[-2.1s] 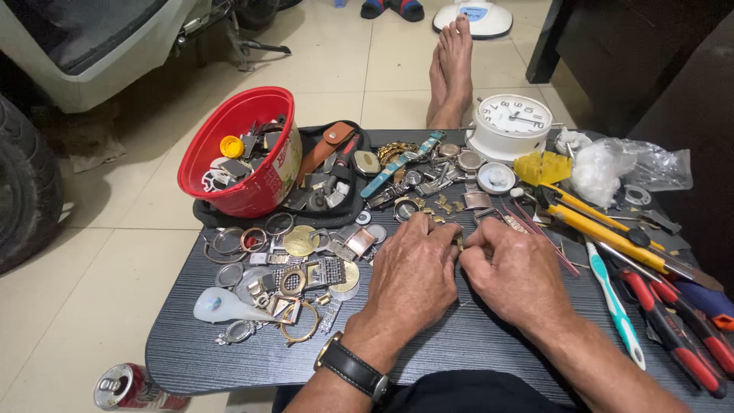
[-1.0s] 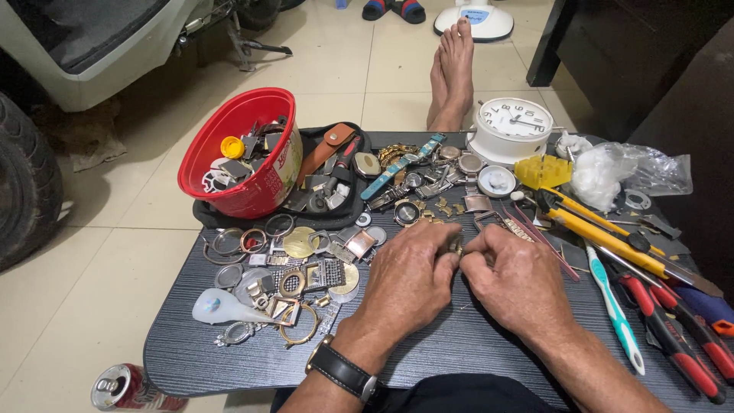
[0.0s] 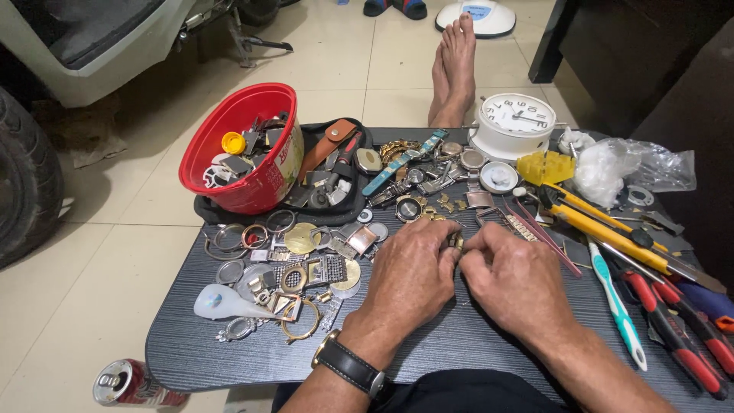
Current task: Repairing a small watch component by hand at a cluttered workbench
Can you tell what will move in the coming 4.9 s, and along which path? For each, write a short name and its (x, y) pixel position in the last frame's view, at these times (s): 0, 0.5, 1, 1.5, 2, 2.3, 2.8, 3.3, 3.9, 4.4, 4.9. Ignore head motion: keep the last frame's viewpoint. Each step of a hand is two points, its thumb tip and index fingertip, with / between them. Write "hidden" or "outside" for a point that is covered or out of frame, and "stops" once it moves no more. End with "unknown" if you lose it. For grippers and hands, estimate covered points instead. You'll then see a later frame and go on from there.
left hand: (450, 254)/(455, 232) (446, 251)/(450, 231) (448, 251)/(450, 230) (449, 252)/(451, 233) (449, 253)/(451, 233) (447, 252)/(453, 230) (449, 253)/(455, 229) (449, 252)/(453, 229) (448, 252)/(453, 228) (439, 245)/(449, 221) (441, 243)/(449, 231)
right hand: (473, 256)/(465, 253) (475, 249)/(473, 248) (475, 255)/(473, 256) (475, 261)/(474, 265) (474, 261)/(472, 265) (474, 262)/(471, 267) (471, 252)/(464, 251) (470, 251)/(462, 251) (470, 254)/(463, 253) (478, 254)/(466, 248) (469, 256)/(465, 256)

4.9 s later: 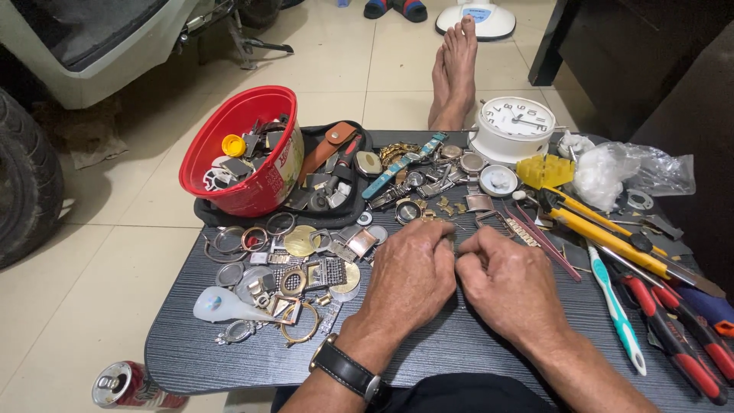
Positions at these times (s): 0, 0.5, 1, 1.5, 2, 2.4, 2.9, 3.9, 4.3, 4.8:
left hand: (442, 246)/(449, 234) (445, 253)/(454, 231) (443, 251)/(450, 230) (444, 256)/(453, 230) (441, 253)/(456, 231) (440, 243)/(446, 235) (449, 262)/(453, 240) (451, 254)/(455, 231) stops

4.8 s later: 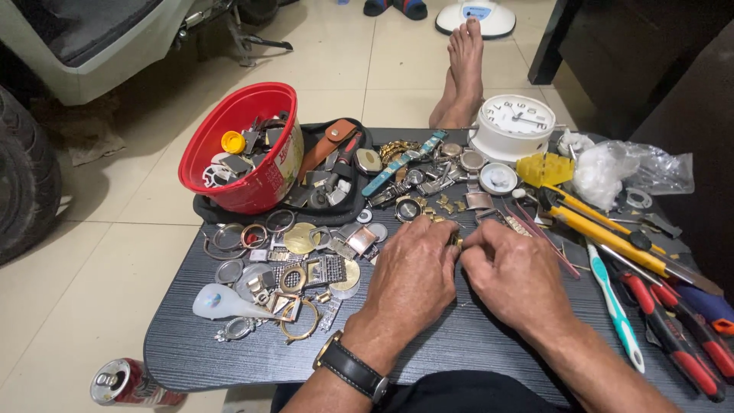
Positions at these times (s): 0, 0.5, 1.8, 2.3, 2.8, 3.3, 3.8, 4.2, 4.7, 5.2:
right hand: (475, 252)/(465, 251) (478, 248)/(466, 246) (475, 257)/(460, 254) (480, 255)/(466, 250) (476, 250)/(467, 248) (487, 247)/(473, 238) (478, 251)/(469, 244) (475, 250)/(465, 245) (474, 246)/(464, 243) (472, 260)/(460, 259)

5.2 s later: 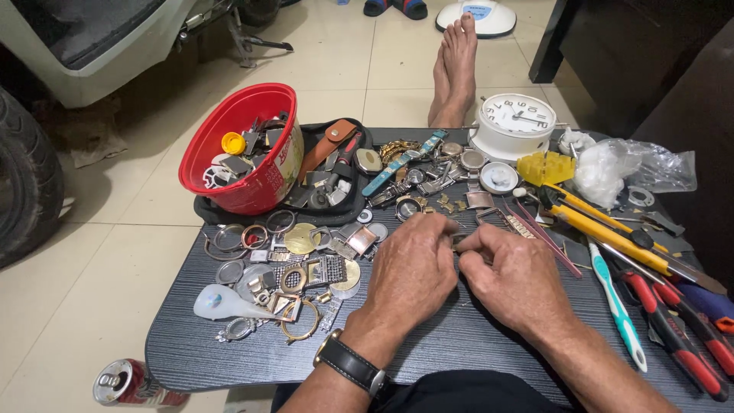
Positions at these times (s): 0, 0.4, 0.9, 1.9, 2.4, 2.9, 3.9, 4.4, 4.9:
left hand: (441, 244)/(454, 231) (450, 256)/(466, 231) (451, 254)/(457, 225) (453, 243)/(458, 230) (450, 250)/(453, 230) stops
right hand: (472, 261)/(460, 259) (473, 257)/(460, 253) (481, 251)/(468, 247) (480, 254)/(468, 253) (474, 251)/(463, 248) (471, 253)/(464, 254) (472, 250)/(460, 250) (479, 250)/(464, 247) (480, 253)/(468, 245)

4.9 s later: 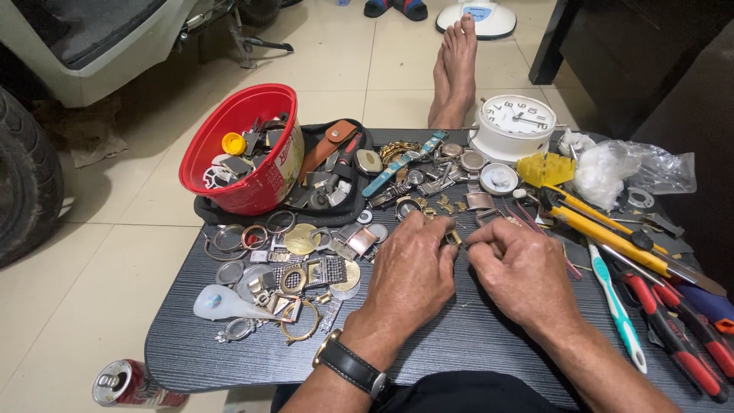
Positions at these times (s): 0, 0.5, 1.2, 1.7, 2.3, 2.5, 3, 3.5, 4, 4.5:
left hand: (446, 249)/(449, 224) (446, 252)/(453, 224) (448, 250)/(454, 226) (446, 253)/(453, 230) (447, 254)/(451, 231) (446, 254)/(453, 230) (449, 254)/(456, 233) (442, 250)/(454, 224) (451, 256)/(470, 226) (454, 248)/(463, 224)
right hand: (480, 253)/(468, 246) (473, 251)/(463, 247) (473, 250)/(465, 251) (469, 245)/(460, 246) (467, 243)/(461, 247) (472, 253)/(468, 257) (472, 251)/(468, 255) (476, 248)/(474, 261) (470, 254)/(467, 260) (475, 255)/(462, 248)

